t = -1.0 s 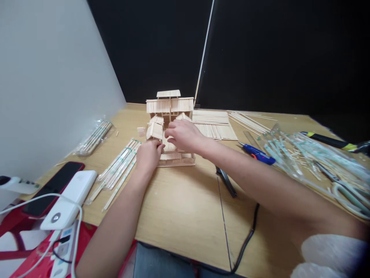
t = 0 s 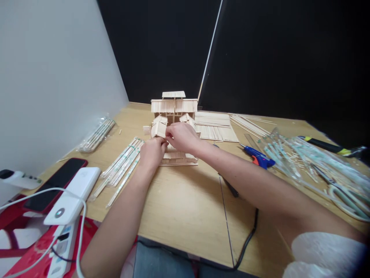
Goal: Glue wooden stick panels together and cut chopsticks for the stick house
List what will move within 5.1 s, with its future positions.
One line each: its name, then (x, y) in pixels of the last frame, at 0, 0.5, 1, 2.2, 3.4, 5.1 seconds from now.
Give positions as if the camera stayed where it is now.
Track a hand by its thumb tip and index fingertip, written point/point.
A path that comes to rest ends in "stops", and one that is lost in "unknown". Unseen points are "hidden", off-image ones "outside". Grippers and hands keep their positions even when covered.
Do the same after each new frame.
left hand: (165, 143)/(165, 144) (166, 143)/(165, 145) (166, 144)/(164, 145) (166, 144)/(165, 145) (166, 143)/(165, 145) (170, 186)/(170, 179)
right hand: (169, 136)/(169, 139) (176, 130)/(175, 132) (183, 138)/(184, 141) (177, 139)/(179, 141) (178, 139)/(181, 141) (225, 168)/(221, 169)

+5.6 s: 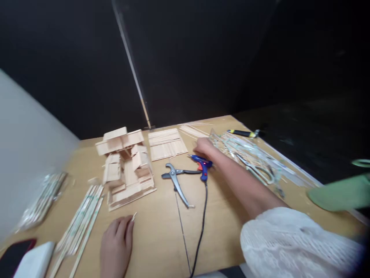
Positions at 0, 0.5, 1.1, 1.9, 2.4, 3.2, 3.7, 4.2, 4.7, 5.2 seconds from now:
clear plastic ruler: (200, 145) (202, 141) (187, 163) (149, 222) (133, 228) (135, 232) (132, 235) (133, 212) (137, 179) (138, 173)
left hand: (132, 223)/(132, 219) (128, 225)/(131, 221) (121, 226)/(122, 220) (113, 237)/(118, 237) (93, 261)/(99, 257) (97, 260)/(104, 257) (98, 261)/(105, 258) (103, 230)/(111, 228) (114, 186)/(117, 185) (116, 185)/(119, 185)

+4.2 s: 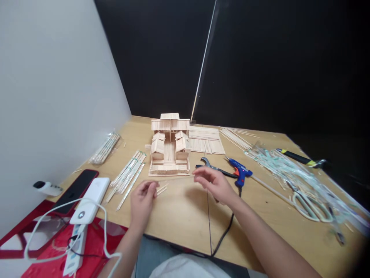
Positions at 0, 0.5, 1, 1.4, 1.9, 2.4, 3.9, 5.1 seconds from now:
clear plastic ruler: (175, 182) (178, 159) (179, 154) stops
left hand: (155, 183)/(156, 185) (160, 157)/(160, 158) (160, 157)/(162, 158) (162, 158)/(164, 158) stops
right hand: (197, 178)/(194, 174) (197, 156)/(197, 157) (197, 153)/(198, 154) (197, 154)/(198, 154) (197, 155)/(198, 154) stops

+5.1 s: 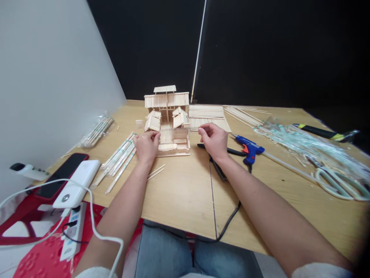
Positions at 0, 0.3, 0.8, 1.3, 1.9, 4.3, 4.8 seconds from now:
clear plastic ruler: (178, 130) (178, 130) (178, 130) (248, 107) (290, 134) hidden hidden
pile of empty plastic chopstick wrappers: (299, 142) (299, 142) (299, 142) (299, 142) (299, 142) (337, 144) (336, 144)
left hand: (159, 135)/(159, 135) (159, 135)/(159, 135) (158, 134)/(159, 135) (152, 131)/(150, 132) (155, 135)/(153, 134) unknown
right hand: (200, 129)/(199, 129) (200, 129)/(199, 129) (200, 129)/(199, 129) (271, 112)/(270, 113) (312, 140)/(316, 135) (349, 142)/(369, 133) (323, 137)/(316, 136)

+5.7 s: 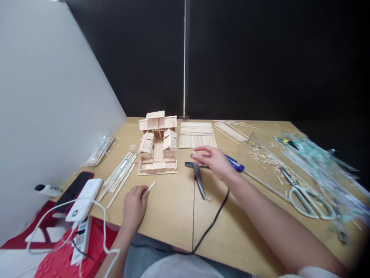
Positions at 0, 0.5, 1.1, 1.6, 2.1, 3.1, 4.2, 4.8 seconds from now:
short wooden stick piece: (193, 155) (157, 159) (156, 158) (153, 159) (182, 196) (249, 198) (228, 188) (228, 187)
left hand: (147, 191)/(148, 191) (146, 194)/(148, 191) (146, 194)/(148, 191) (146, 194)/(146, 190) (181, 200)/(181, 197) (238, 197)/(247, 199) (221, 187)/(231, 187) (223, 187)/(231, 186)
right hand: (194, 156)/(197, 152) (155, 158)/(164, 156) (155, 156)/(162, 156) (152, 158)/(160, 157) (183, 201)/(189, 198) (256, 195)/(251, 200) (282, 166)/(279, 165) (281, 160)/(276, 158)

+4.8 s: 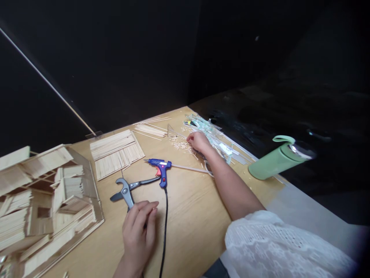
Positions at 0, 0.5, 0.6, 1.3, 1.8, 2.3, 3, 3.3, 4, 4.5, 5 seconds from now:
short wooden stick piece: (156, 207) (155, 206) (155, 206) (154, 204) (147, 199) (137, 203) (134, 201) (134, 199) stops
short wooden stick piece: hidden hidden hidden (181, 147) (175, 146) (140, 197) (133, 200) (133, 197) stops
left hand: (152, 211)/(157, 206) (152, 210)/(156, 204) (152, 210)/(156, 204) (151, 209)/(156, 200) (146, 201)/(146, 195) (138, 198)/(138, 195) (134, 198)/(135, 197) stops
right hand: (190, 142)/(187, 142) (191, 146)/(187, 146) (191, 145)/(187, 145) (182, 149)/(182, 149) (176, 148)/(174, 148) (147, 192)/(143, 200) (128, 205)/(136, 196) (129, 201)/(137, 191) (130, 199)/(136, 190) (128, 206)/(137, 196) (127, 206)/(134, 195)

